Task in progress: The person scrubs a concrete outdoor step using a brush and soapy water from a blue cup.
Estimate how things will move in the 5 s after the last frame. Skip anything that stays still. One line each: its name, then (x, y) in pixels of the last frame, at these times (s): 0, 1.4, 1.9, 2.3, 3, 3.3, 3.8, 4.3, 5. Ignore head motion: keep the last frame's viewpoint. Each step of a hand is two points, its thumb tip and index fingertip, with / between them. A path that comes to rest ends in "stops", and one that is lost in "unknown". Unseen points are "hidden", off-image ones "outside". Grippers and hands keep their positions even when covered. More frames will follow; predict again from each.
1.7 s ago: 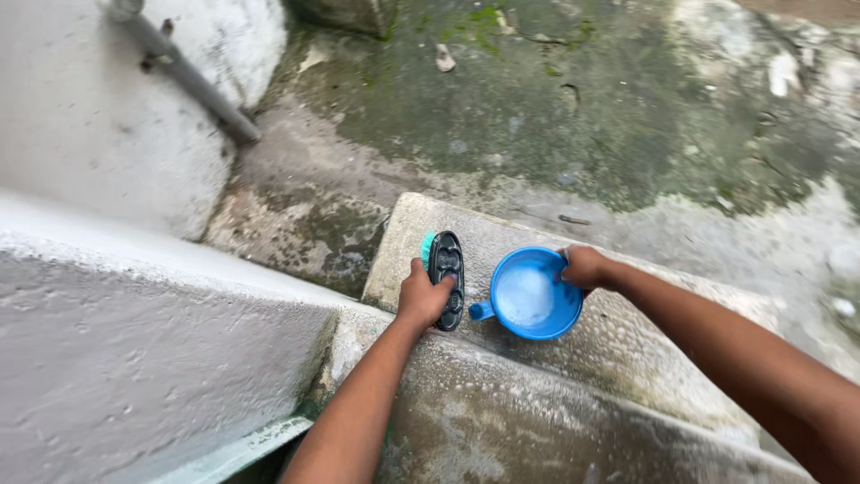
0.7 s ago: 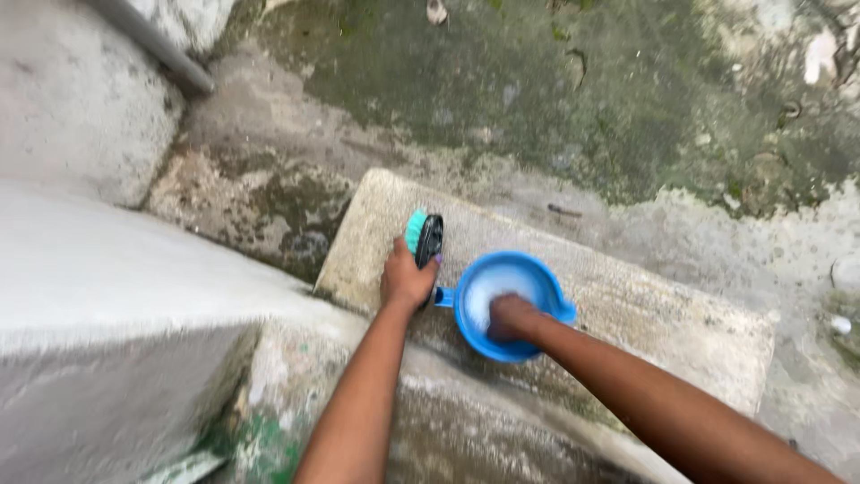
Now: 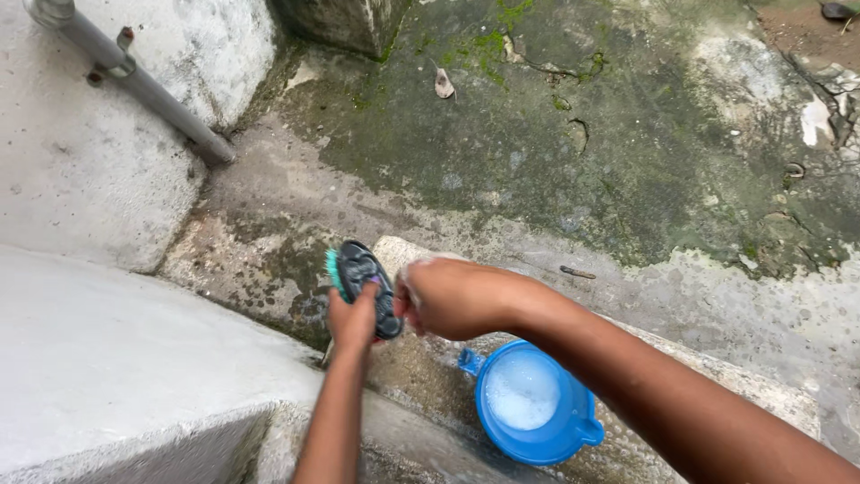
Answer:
blue plastic mug: (533, 402) (533, 402) (526, 409) (586, 390) (663, 390) stops
black scrub brush with teal bristles: (363, 288) (518, 313) (626, 296) (629, 285) (414, 344) (399, 334) (392, 361) (391, 374) (433, 250)
left hand: (377, 284)/(351, 284) (531, 311)/(512, 298) (529, 398)/(480, 333) (528, 349)/(532, 379) (322, 340)/(313, 319) (334, 319)/(334, 303) (356, 342)/(359, 321) (339, 311)/(338, 271) (322, 308)/(298, 256)
right hand: (417, 310)/(410, 315) (650, 424)/(627, 361) (633, 341)/(643, 239) (627, 330)/(630, 230) (434, 373)/(394, 322) (426, 372)/(386, 336) (416, 374)/(372, 345) (411, 363)/(364, 352) (442, 294)/(432, 250)

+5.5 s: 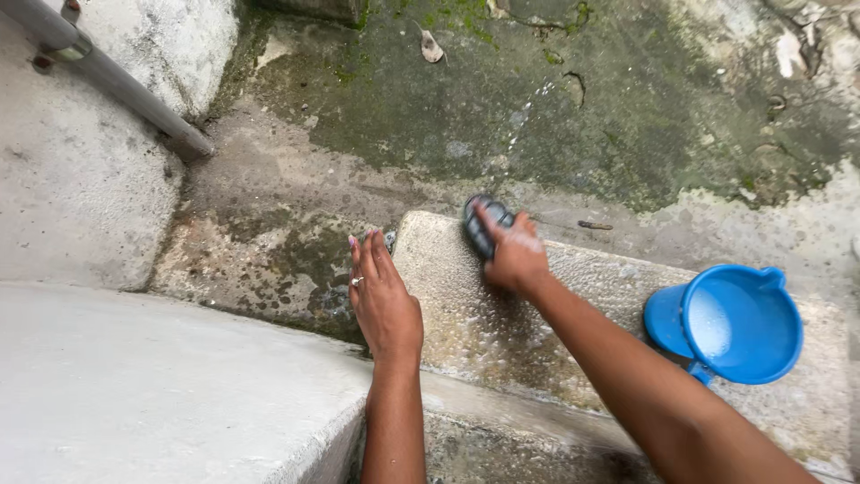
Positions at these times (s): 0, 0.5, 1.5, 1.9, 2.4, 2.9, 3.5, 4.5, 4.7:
black scrub brush with teal bristles: (489, 231) (494, 353) (453, 196) (510, 314) (530, 335) (487, 211) (485, 303) (403, 325) (452, 206)
left hand: (386, 286)/(373, 230) (393, 292)/(393, 238) (402, 281)/(398, 239) (396, 291)/(403, 243) (426, 333)/(413, 263) (477, 330)/(423, 248) (466, 324)/(423, 245) (375, 256)/(390, 245) (404, 257)/(415, 240)
right hand: (499, 279)/(464, 228) (531, 336)/(472, 305) (455, 237)/(437, 185) (537, 323)/(483, 301) (551, 345)/(501, 321) (473, 226)/(484, 190) (516, 318)/(488, 271) (428, 319)/(381, 312) (464, 246)/(433, 206)

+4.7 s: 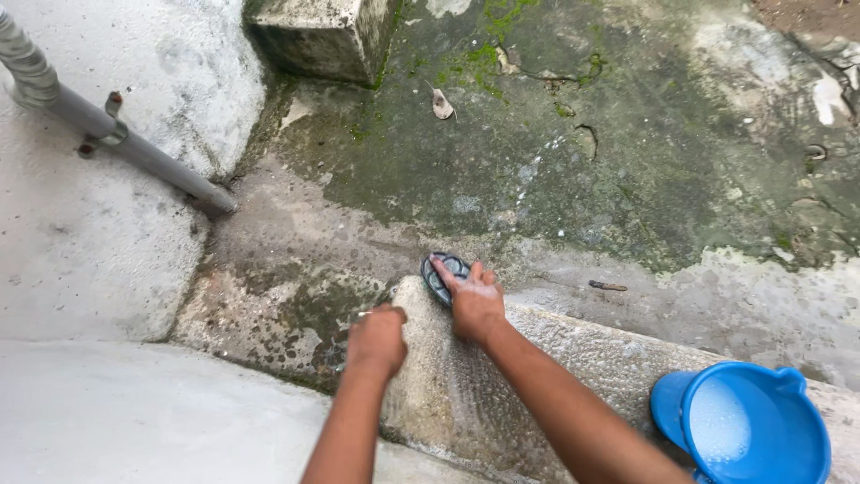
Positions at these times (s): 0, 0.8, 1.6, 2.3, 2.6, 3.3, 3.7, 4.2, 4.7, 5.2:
blue plastic mug: (743, 425) (668, 358) (460, 402) stops
black scrub brush with teal bristles: (449, 281) (503, 428) outside (622, 366) (648, 402) (727, 355) (493, 289) (673, 329) (726, 384) (717, 482)
left hand: (395, 337)/(409, 318) (607, 346)/(602, 330) (447, 355)/(450, 309) (519, 342)/(533, 314) (527, 336)/(530, 309) (536, 369)/(527, 339) (546, 380)/(539, 335) (543, 387)/(536, 335) (579, 409)/(596, 347) (582, 414)/(634, 359)
right hand: (460, 322)/(430, 281) (533, 447)/(490, 424) (661, 479)/(613, 478) (648, 401)/(602, 348) (686, 454)/(651, 391) (720, 373)/(717, 359) (480, 302)/(496, 296) (666, 355)/(675, 300) (716, 414)/(767, 356) outside/(718, 432)

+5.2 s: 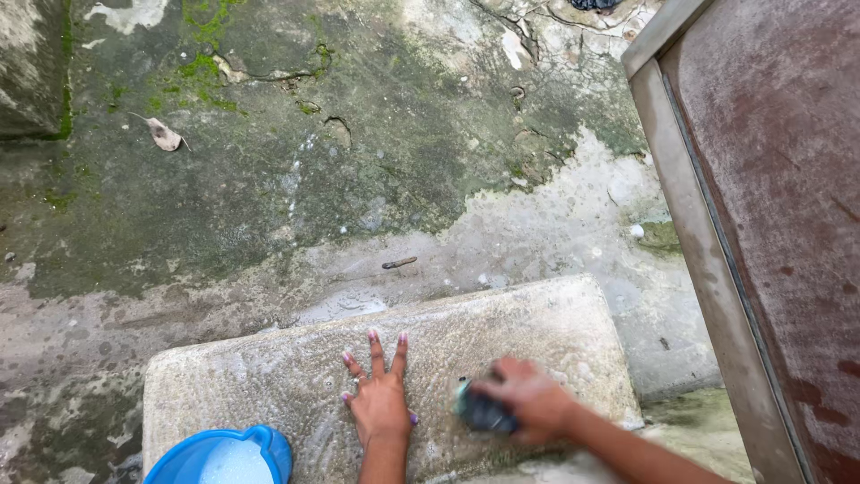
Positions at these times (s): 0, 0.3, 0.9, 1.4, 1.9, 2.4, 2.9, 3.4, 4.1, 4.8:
black scrub brush with teal bristles: (489, 406) (509, 376) (560, 426) (544, 418) (475, 398) (612, 356) (621, 362) (460, 432) (411, 353) (424, 327)
left hand: (372, 409)/(401, 334) (384, 405)/(400, 336) (367, 384)/(397, 333) (366, 389)/(396, 333) (374, 380)/(394, 329) (367, 387)/(395, 328) (375, 389)/(397, 333) (367, 385)/(390, 333) (366, 373)/(381, 337) (350, 371)/(339, 329)
right hand: (497, 421)/(479, 364) (514, 412)/(498, 350) (560, 434)/(542, 418) (540, 432)/(532, 397) (476, 414)/(473, 357) (582, 334)/(615, 330) (595, 372)/(634, 309) (472, 463)/(467, 396) (426, 380)/(432, 315) (438, 358)/(437, 300)

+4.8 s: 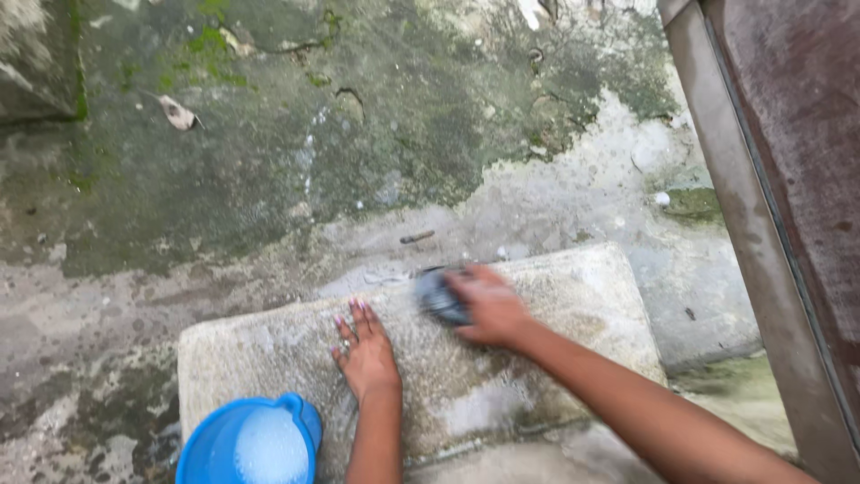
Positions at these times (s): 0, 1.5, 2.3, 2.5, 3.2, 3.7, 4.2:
blue plastic mug: (251, 445) (251, 445) (251, 445) (250, 469) (85, 401) outside outside
black scrub brush with teal bristles: (446, 297) (489, 355) (599, 293) (429, 393) (342, 394) (231, 372) (196, 363)
left hand: (373, 341)/(362, 301) (409, 407)/(370, 327) (310, 380)/(228, 357) (265, 415)/(166, 426) (121, 428)/(96, 394) (58, 393)/(19, 366) (29, 408)/outside
right hand: (461, 327)/(459, 271) (511, 380)/(512, 321) (562, 323)/(614, 277) (470, 409)/(446, 359) (380, 385)/(329, 371) (259, 402)/(217, 359) (243, 378)/(188, 357)

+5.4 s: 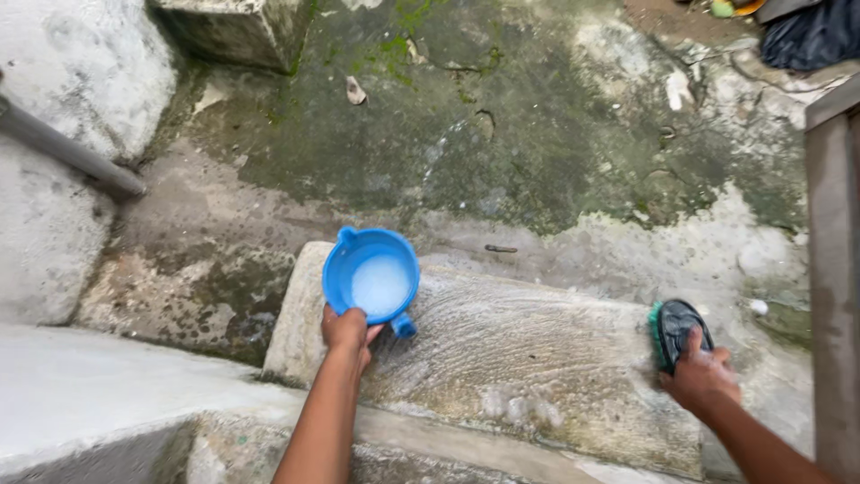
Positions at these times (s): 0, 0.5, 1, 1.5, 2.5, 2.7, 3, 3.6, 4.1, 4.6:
blue plastic mug: (371, 277) (376, 300) (356, 268) (315, 247) (397, 262) (415, 248) (415, 267) (409, 260) stops
black scrub brush with teal bristles: (680, 340) (553, 380) (447, 337) (659, 359) (451, 405) (377, 399) (418, 408) (348, 390) (353, 387) (309, 388)
left hand: (361, 313)/(346, 290) (362, 334)/(353, 310) (329, 300)/(324, 273) (294, 275)/(291, 235) (385, 283)/(375, 256) (404, 275)/(386, 248) (403, 291)/(391, 275) (275, 309)/(271, 305) (245, 324)/(251, 311) (227, 344)/(234, 294)
right hand: (638, 368)/(689, 320) (576, 418)/(569, 354) (460, 385)/(462, 324) (625, 354)/(678, 333) (445, 395)/(460, 406) (393, 397)/(390, 384) (419, 414)/(412, 380) (348, 399)/(348, 370) (358, 400)/(345, 369) (346, 409)/(327, 370)

